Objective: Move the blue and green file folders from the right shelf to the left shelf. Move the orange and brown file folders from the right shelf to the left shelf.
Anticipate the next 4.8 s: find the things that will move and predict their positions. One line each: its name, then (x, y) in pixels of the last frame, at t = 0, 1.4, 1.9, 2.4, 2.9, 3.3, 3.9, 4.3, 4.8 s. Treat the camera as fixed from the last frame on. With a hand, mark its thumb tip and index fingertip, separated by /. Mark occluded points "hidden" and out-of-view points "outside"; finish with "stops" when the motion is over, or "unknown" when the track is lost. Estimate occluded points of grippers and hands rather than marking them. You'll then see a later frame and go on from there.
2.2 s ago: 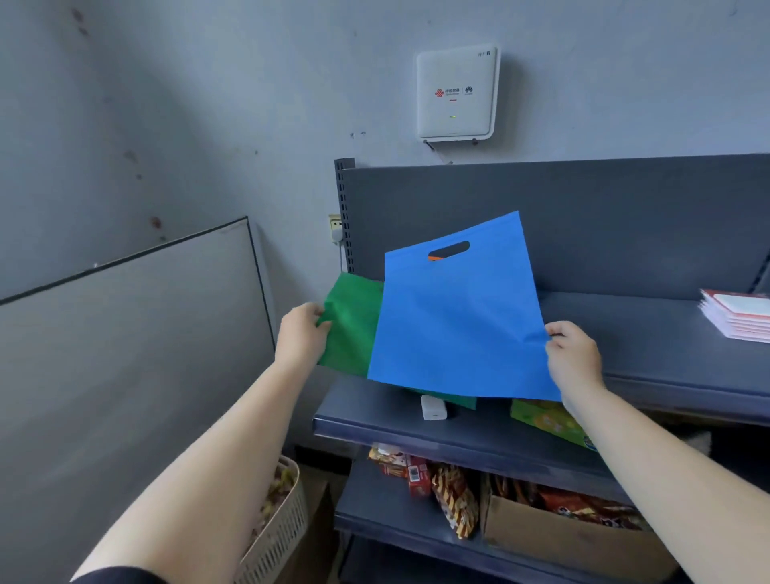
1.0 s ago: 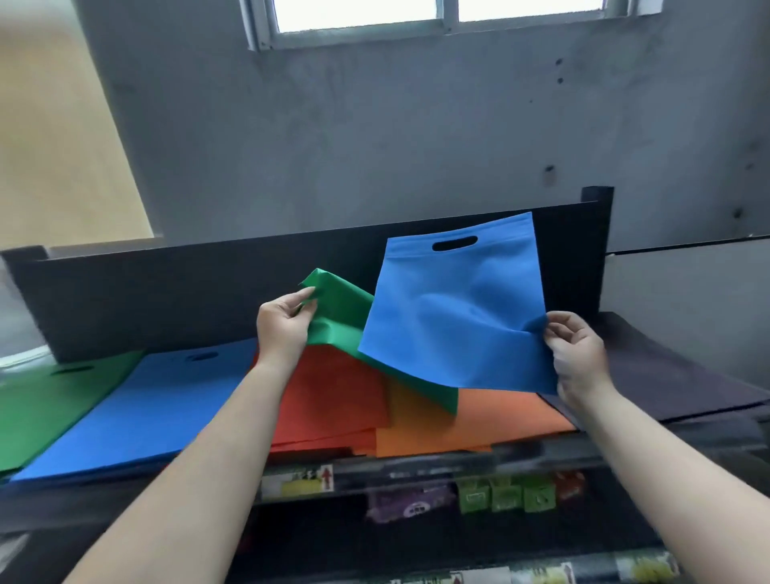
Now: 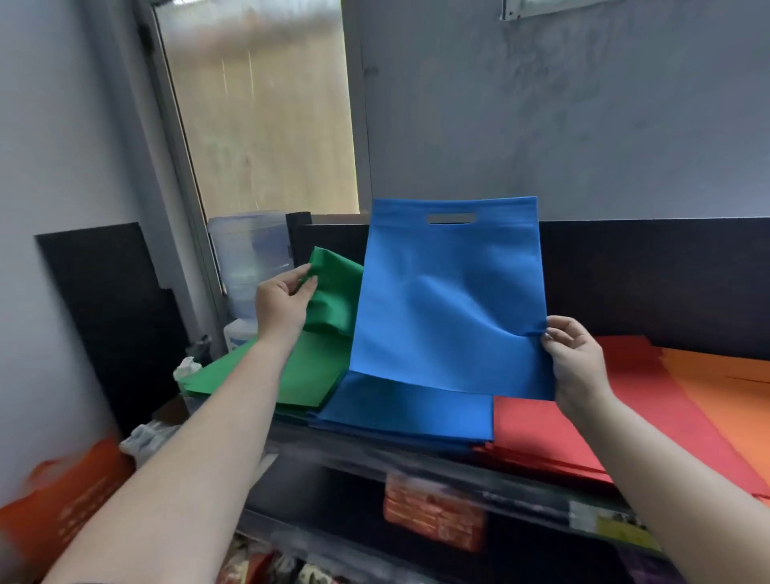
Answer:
blue file folder: (455, 299) (403, 338) (431, 382) (399, 374) stops
green file folder: (336, 297) (292, 358) stops
left hand: (313, 279)/(309, 266) (325, 353)/(314, 361) (366, 373)/(357, 352) (622, 350)/(602, 321) outside unknown
right hand: (541, 340)/(538, 326) (459, 373)/(444, 355) (498, 390)/(505, 376) (721, 376)/(740, 336) outside unknown

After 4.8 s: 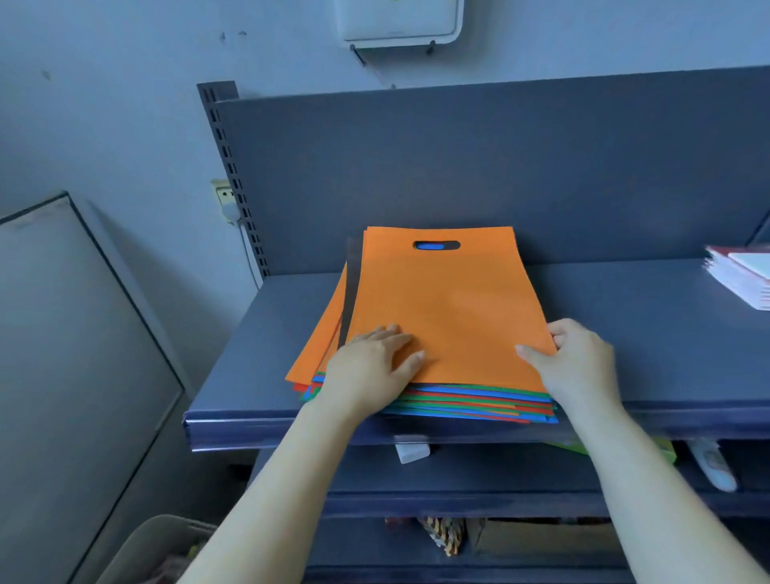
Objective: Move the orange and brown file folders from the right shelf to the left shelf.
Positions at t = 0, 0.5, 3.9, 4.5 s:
left hand: (420, 348)/(411, 326) (372, 335)/(341, 338) unknown
right hand: (519, 342)/(537, 341) (544, 323)/(543, 322) unknown

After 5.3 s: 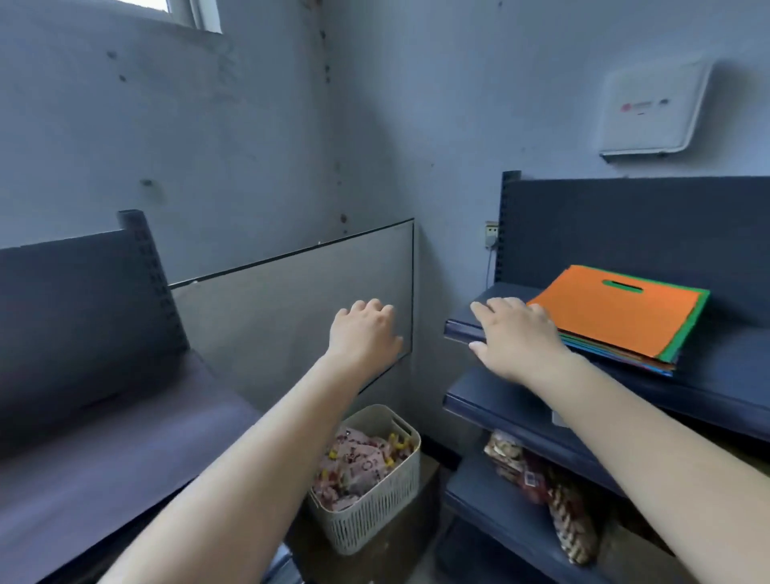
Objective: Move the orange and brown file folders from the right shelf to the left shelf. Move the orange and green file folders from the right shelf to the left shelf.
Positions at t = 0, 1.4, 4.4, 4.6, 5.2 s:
orange file folder: (616, 308) (635, 304) outside outside outside
left hand: (402, 332)/(389, 309) (585, 324)/(581, 322) unknown
right hand: (465, 334)/(472, 301) (694, 350)/(720, 346) outside outside outside

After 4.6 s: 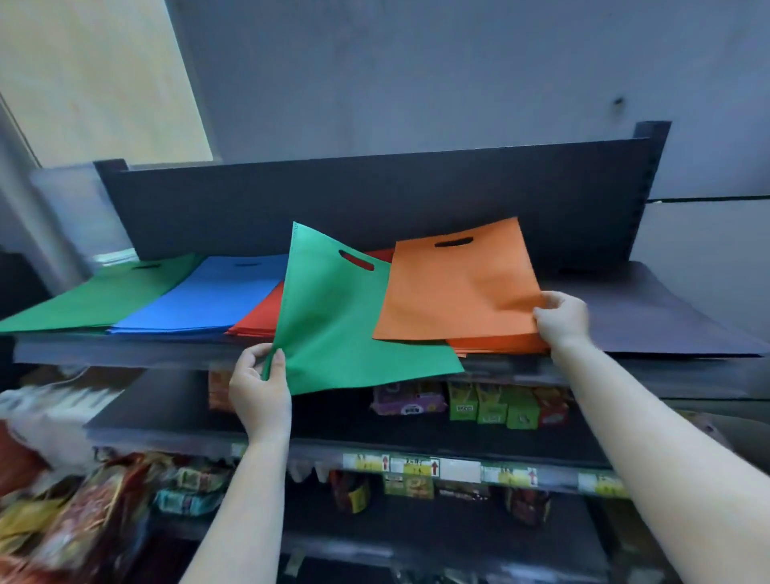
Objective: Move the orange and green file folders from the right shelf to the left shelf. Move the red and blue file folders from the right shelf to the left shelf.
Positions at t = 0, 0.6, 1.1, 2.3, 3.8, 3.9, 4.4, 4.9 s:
orange file folder: (460, 287) (465, 304) stops
green file folder: (340, 319) (287, 304) (149, 280) (77, 297) stops
left hand: (276, 351)/(276, 349) (188, 348)/(184, 349) (32, 344)/(21, 343) (58, 288)/(51, 283) outside outside outside outside
right hand: (538, 310)/(531, 295) (400, 308)/(403, 294) (259, 308)/(265, 298) (157, 280)/(175, 273) outside outside outside unknown

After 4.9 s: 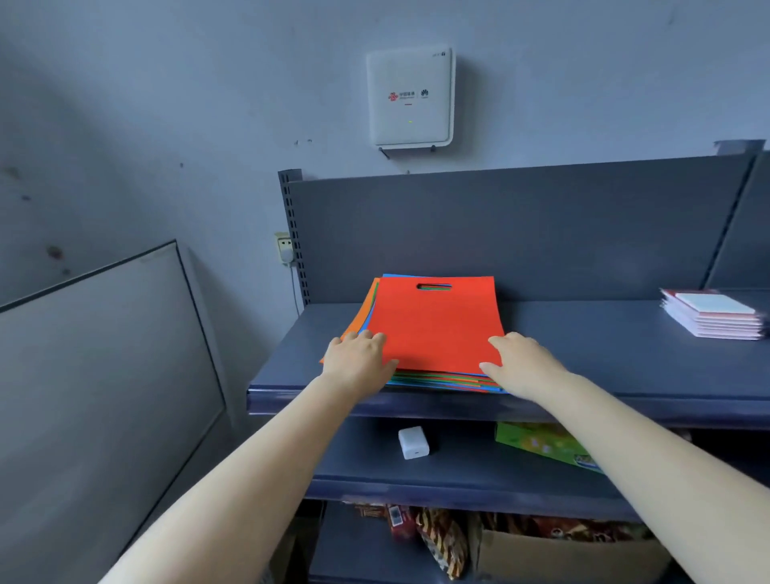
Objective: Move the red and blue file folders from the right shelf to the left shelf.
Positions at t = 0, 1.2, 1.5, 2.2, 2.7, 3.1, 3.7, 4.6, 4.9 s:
red file folder: (436, 323) (464, 295) (448, 290) (298, 399) outside hidden hidden hidden hidden
blue file folder: (369, 313) (369, 342) (350, 351) (40, 525) hidden hidden hidden hidden hidden
left hand: (395, 356)/(379, 340) (354, 345)/(335, 325) (322, 341)/(323, 341) outside unknown
right hand: (479, 360)/(492, 340) (532, 335)/(528, 320) (521, 328)/(518, 315) (419, 417)/(412, 405) outside unknown

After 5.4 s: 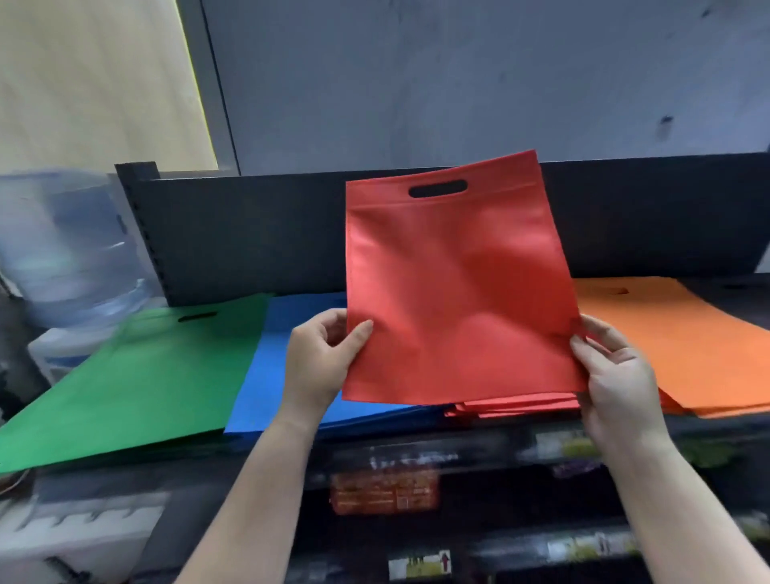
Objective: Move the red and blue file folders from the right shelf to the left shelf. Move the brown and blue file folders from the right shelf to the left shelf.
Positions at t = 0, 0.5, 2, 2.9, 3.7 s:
red file folder: (457, 289) (524, 326) hidden hidden hidden
left hand: (370, 325)/(372, 324) (454, 344)/(439, 340) outside outside outside
right hand: (567, 333)/(567, 313) (624, 338)/(627, 328) outside outside outside

